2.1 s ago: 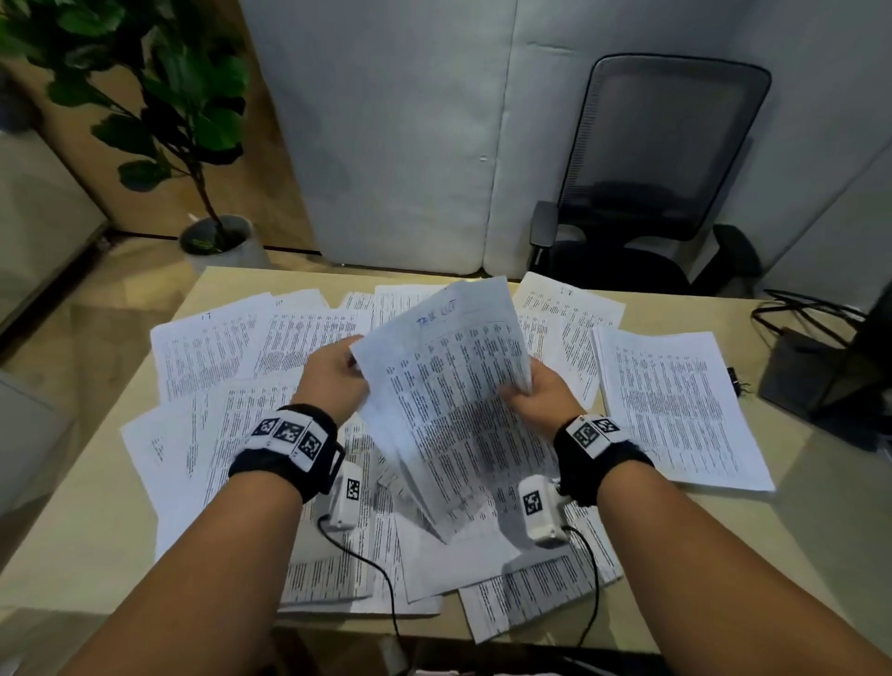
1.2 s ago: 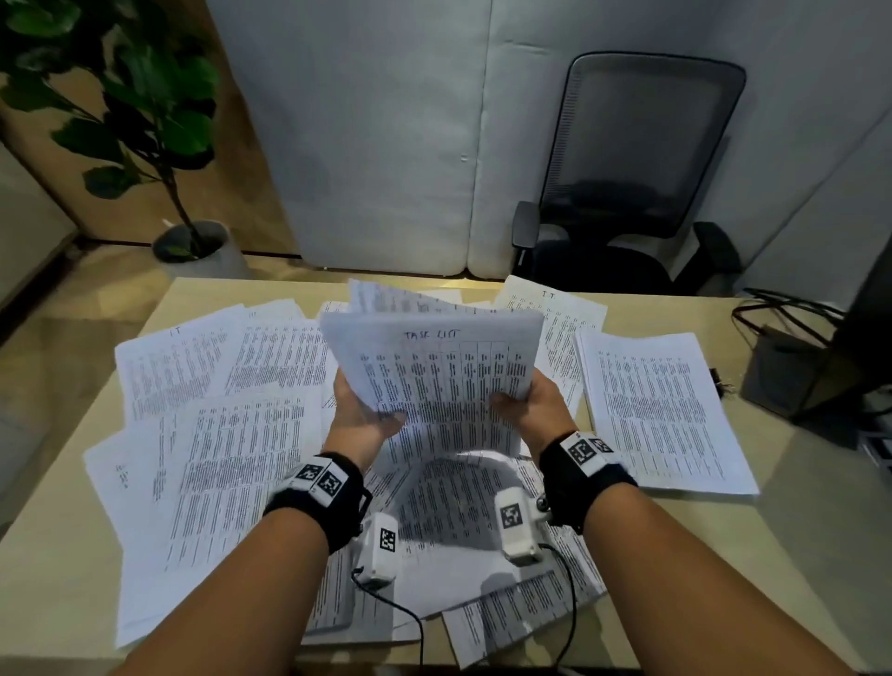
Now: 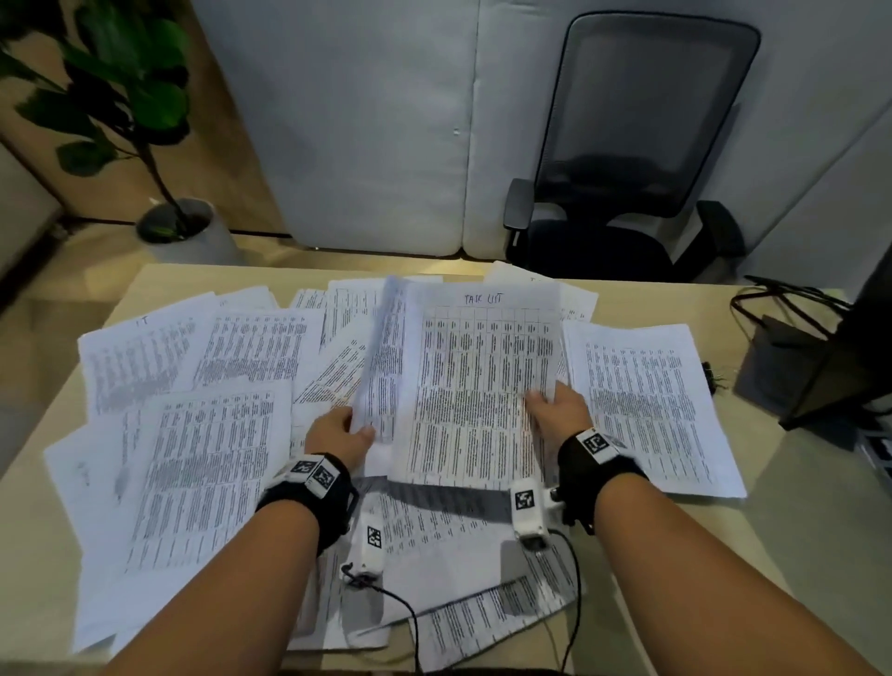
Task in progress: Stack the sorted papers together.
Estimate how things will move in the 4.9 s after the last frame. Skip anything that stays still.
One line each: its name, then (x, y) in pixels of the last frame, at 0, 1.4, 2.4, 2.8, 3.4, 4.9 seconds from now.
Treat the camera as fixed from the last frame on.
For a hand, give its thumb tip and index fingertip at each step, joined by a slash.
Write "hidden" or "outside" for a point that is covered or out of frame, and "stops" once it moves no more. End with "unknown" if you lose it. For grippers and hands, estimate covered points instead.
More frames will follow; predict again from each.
paper bundle headed TASK LIST in thin pen: (477, 383) (435, 394) (387, 473) (395, 487) (387, 443) (351, 432)
left hand: (371, 425)/(366, 423) (355, 432)/(355, 400) (233, 495)/(171, 482) (228, 502)/(159, 477) (257, 459)/(254, 449) (241, 459)/(254, 445)
right hand: (532, 390)/(529, 393) (478, 417)/(501, 386) (447, 445)/(446, 430) (455, 463)/(448, 456) (438, 436)/(440, 430) (409, 432)/(415, 414)

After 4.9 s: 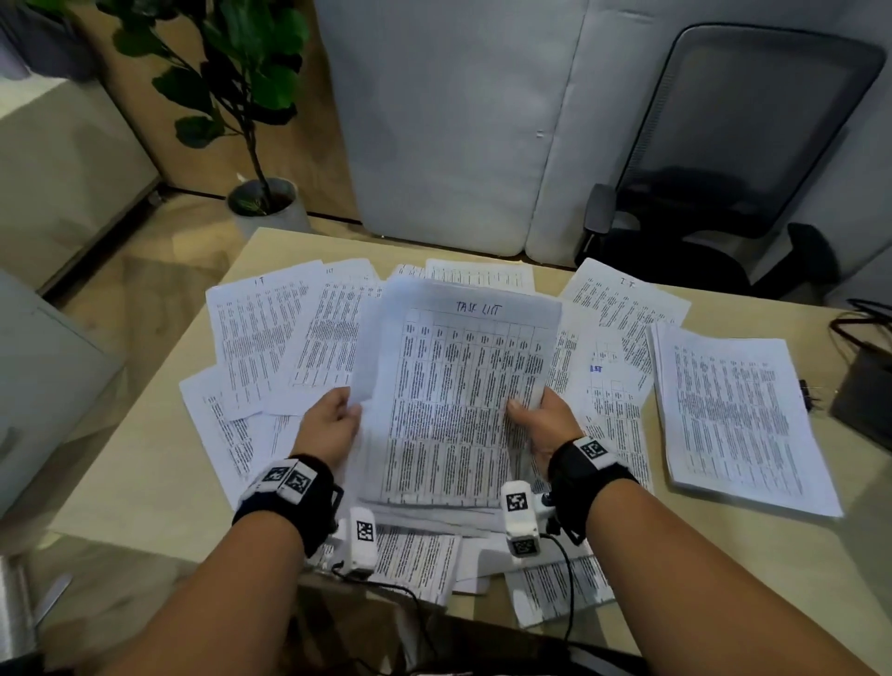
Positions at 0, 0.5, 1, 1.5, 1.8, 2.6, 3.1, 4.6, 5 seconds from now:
paper bundle headed TASK LIST in thin pen: (453, 397) (513, 449) (485, 394) (515, 336) (505, 358) (556, 354) (753, 397) (746, 415) (746, 415)
paper bundle headed TASK LIST in bold blue: (456, 346) (456, 346) (456, 346) (456, 346) (456, 346) (456, 346) (456, 346) (495, 377) (500, 371)
printed sheet headed IT: (623, 314) (623, 314) (623, 314) (623, 314) (623, 314) (623, 314) (623, 314) (623, 314) (597, 317)
left hand: (355, 406)/(366, 396) (365, 450)/(352, 443) (395, 356)/(405, 369) (463, 325)/(443, 292) (448, 371)/(438, 334) (510, 364)/(495, 359) (503, 431)/(499, 389) (448, 423)/(404, 379) (446, 423)/(392, 369)
right hand: (507, 404)/(511, 389) (573, 453)/(568, 437) (539, 398)/(542, 380) (576, 355)/(595, 315) (567, 376)/(592, 337) (616, 404)/(615, 411) (766, 453)/(765, 462) (618, 401)/(621, 384) (584, 402)/(587, 381)

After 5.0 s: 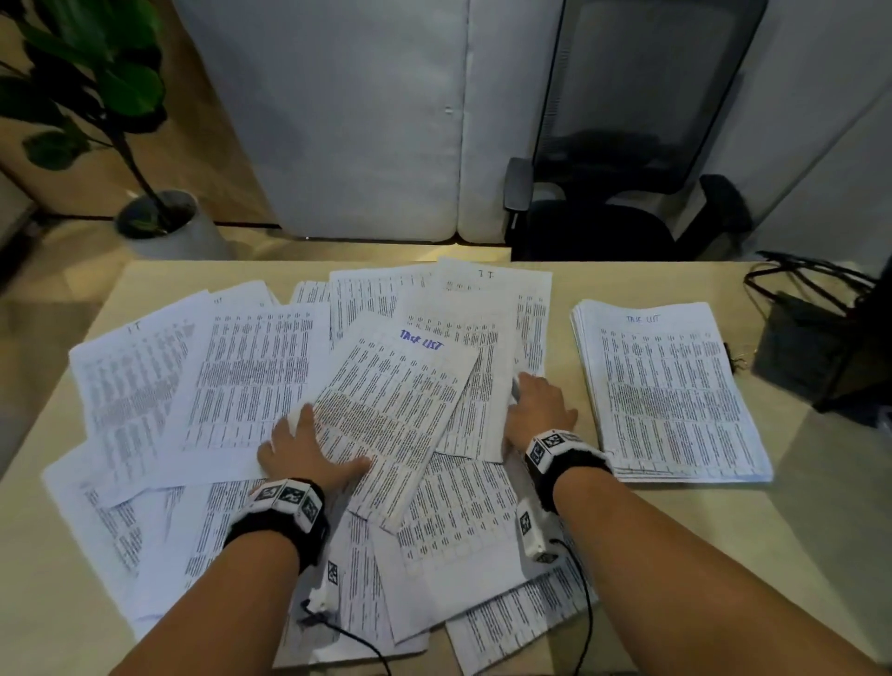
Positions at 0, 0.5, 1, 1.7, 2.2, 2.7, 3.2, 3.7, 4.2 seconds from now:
paper bundle headed TASK LIST in bold blue: (390, 415) (399, 427) (439, 416) (486, 425) (469, 434) (451, 525) (478, 472) (435, 498) (433, 488)
left hand: (368, 456)/(302, 406) (361, 465)/(306, 427) (393, 456)/(370, 423) (393, 429)/(372, 408) (400, 522)/(396, 511) (361, 523)/(352, 469) (371, 461)/(347, 457) (364, 491)/(346, 478) (351, 490)/(337, 474)
right hand: (513, 405)/(516, 381) (511, 446)/(501, 416) (488, 430)/(522, 400) (554, 428)/(552, 434) (523, 415)/(532, 403) (516, 469)/(520, 477) (532, 446)/(552, 399) (541, 488)/(552, 465) (568, 469)/(585, 466)

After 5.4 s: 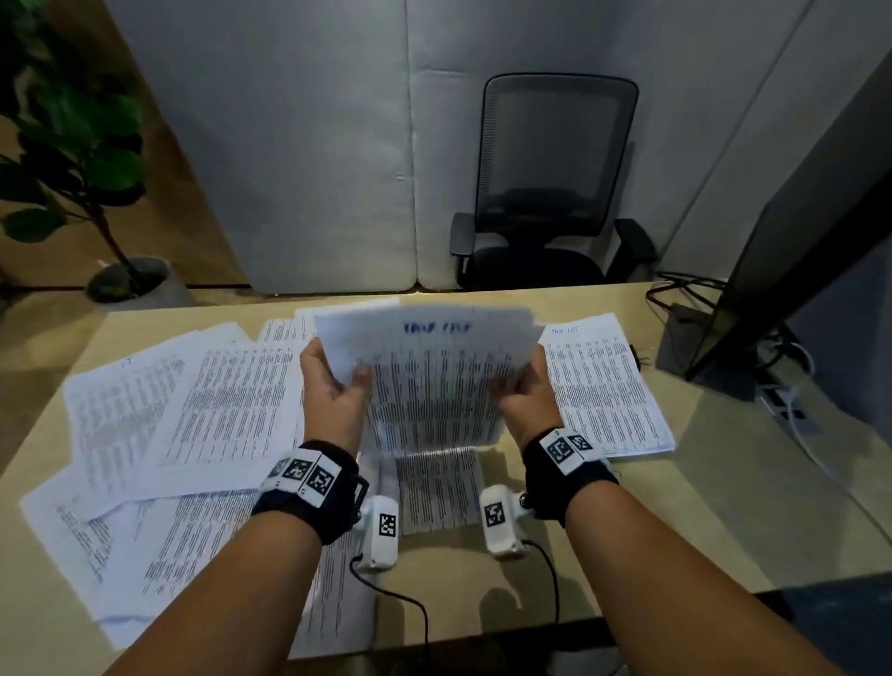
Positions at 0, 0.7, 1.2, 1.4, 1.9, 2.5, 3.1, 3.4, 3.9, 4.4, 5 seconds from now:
paper bundle headed TASK LIST in bold blue: (429, 379) (410, 357) (554, 367) (596, 373) (590, 384) stops
bundle of untitled printed sheets: (226, 415) (226, 415) (226, 415) (226, 415) (226, 415) (226, 415) (226, 415) (226, 415) (276, 402) (283, 429) (267, 463)
single sheet headed TASK LIST: (439, 488) (439, 488) (439, 488) (439, 488) (439, 488) (439, 488) (447, 435) (465, 425) stops
printed sheet headed IT: (123, 418) (123, 418) (123, 418) (123, 418) (123, 418) (123, 418) (123, 418) (123, 418) (165, 406) (153, 408) (130, 414)
left hand: (368, 363)/(335, 336) (361, 377)/(339, 370) (425, 447)/(405, 409) (413, 473)/(405, 435) (419, 479)/(404, 437) (320, 478)/(297, 430) (286, 530)/(247, 484) (270, 477)/(253, 472) (238, 473)/(211, 449) (274, 484)/(252, 479) (253, 505)/(242, 497)
right hand: (493, 389)/(503, 343) (505, 396)/(503, 390) (597, 418)/(601, 425) (622, 426)/(624, 427) (618, 440)/(607, 450) (485, 454)/(477, 457) (397, 493)/(397, 453) (437, 458)/(435, 428) (379, 478)/(395, 482) (391, 433)/(389, 434) (359, 458)/(345, 451)

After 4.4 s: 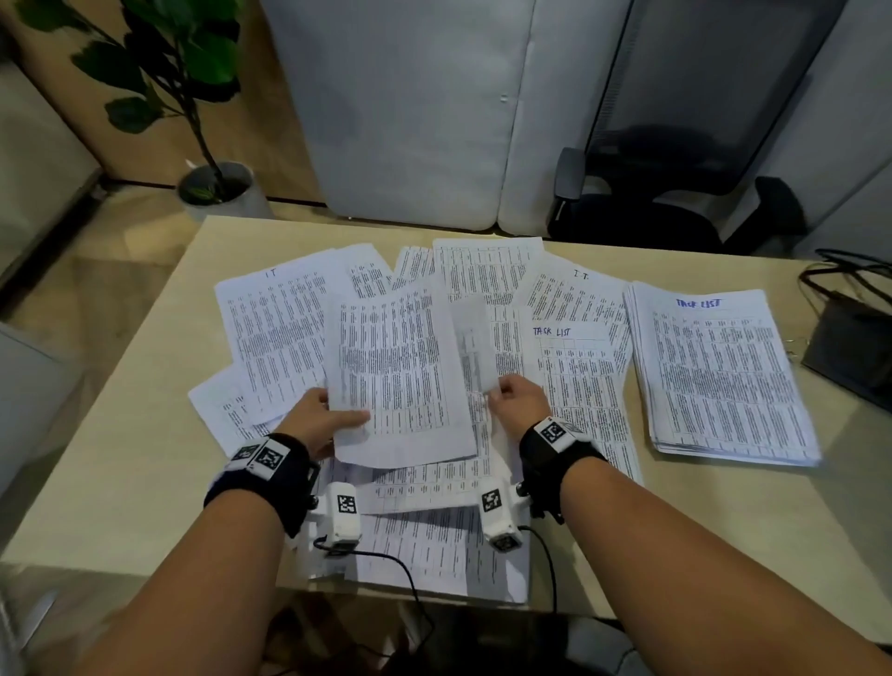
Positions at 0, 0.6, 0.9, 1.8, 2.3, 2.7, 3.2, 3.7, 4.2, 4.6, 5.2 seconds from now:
bundle of untitled printed sheets: (399, 374) (380, 407) (383, 419) (442, 396) (468, 399) (441, 311) (310, 373) (336, 403) (383, 396) (389, 403) (432, 420)
printed sheet headed IT: (279, 332) (256, 328) stops
left hand: (371, 422)/(346, 411) (347, 438)/(336, 427) (333, 455)/(319, 437) (368, 390)/(372, 375) (394, 373)/(380, 369) (357, 330)/(355, 322) (259, 408)/(227, 400) (273, 426)/(273, 428) (324, 408)/(305, 386) (315, 414)/(324, 415) (369, 412)/(341, 397)
right hand: (492, 390)/(488, 390) (457, 411)/(441, 401) (482, 403)/(472, 369) (591, 315)/(580, 313) (580, 240)/(568, 232) (538, 231)/(521, 227) (465, 382)/(454, 384) (447, 407)/(446, 408) (488, 390)/(482, 383) (509, 394)/(494, 392) (537, 395)/(546, 379)

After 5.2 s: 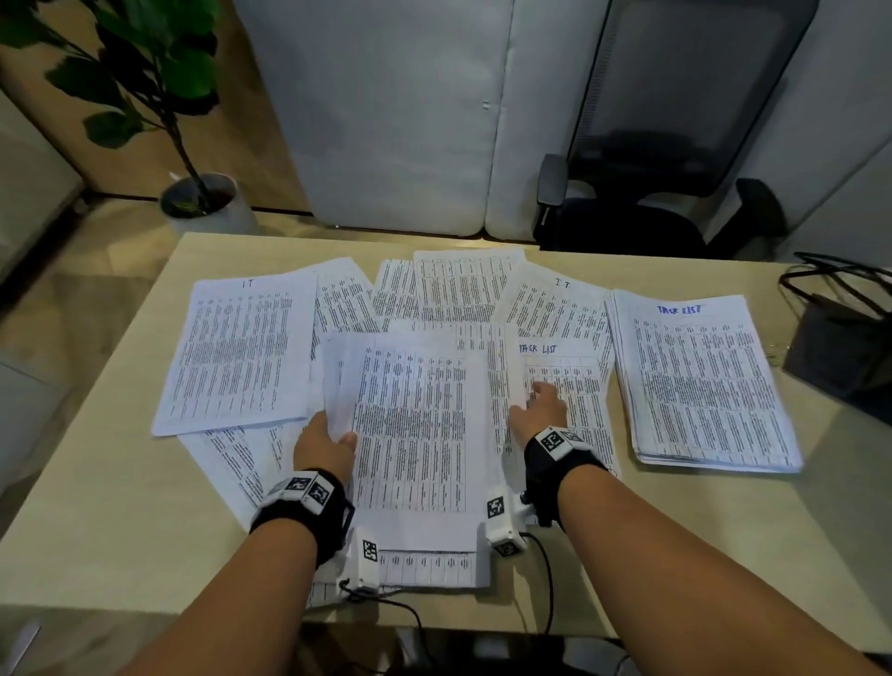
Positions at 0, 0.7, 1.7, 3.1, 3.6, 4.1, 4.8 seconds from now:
bundle of untitled printed sheets: (411, 439) (450, 292) (514, 322) (710, 381) stops
single sheet headed TASK LIST: (569, 411) (569, 411) (569, 411) (569, 411) (569, 411) (546, 437) (509, 373)
printed table sheet: hidden (393, 540) (393, 540) (393, 540) (393, 540) (380, 499) (364, 470)
left hand: (349, 431)/(321, 417) (388, 304)/(379, 300) (449, 339)/(446, 316) (515, 458)/(511, 398) (479, 426)/(476, 397) (348, 462)/(306, 427) (281, 429)/(284, 437)
right hand: (519, 409)/(528, 391) (592, 281)/(560, 286) (575, 365)/(589, 332) (723, 446)/(727, 446) (671, 467)/(655, 478) (576, 439)/(579, 413) (579, 371)/(568, 367)

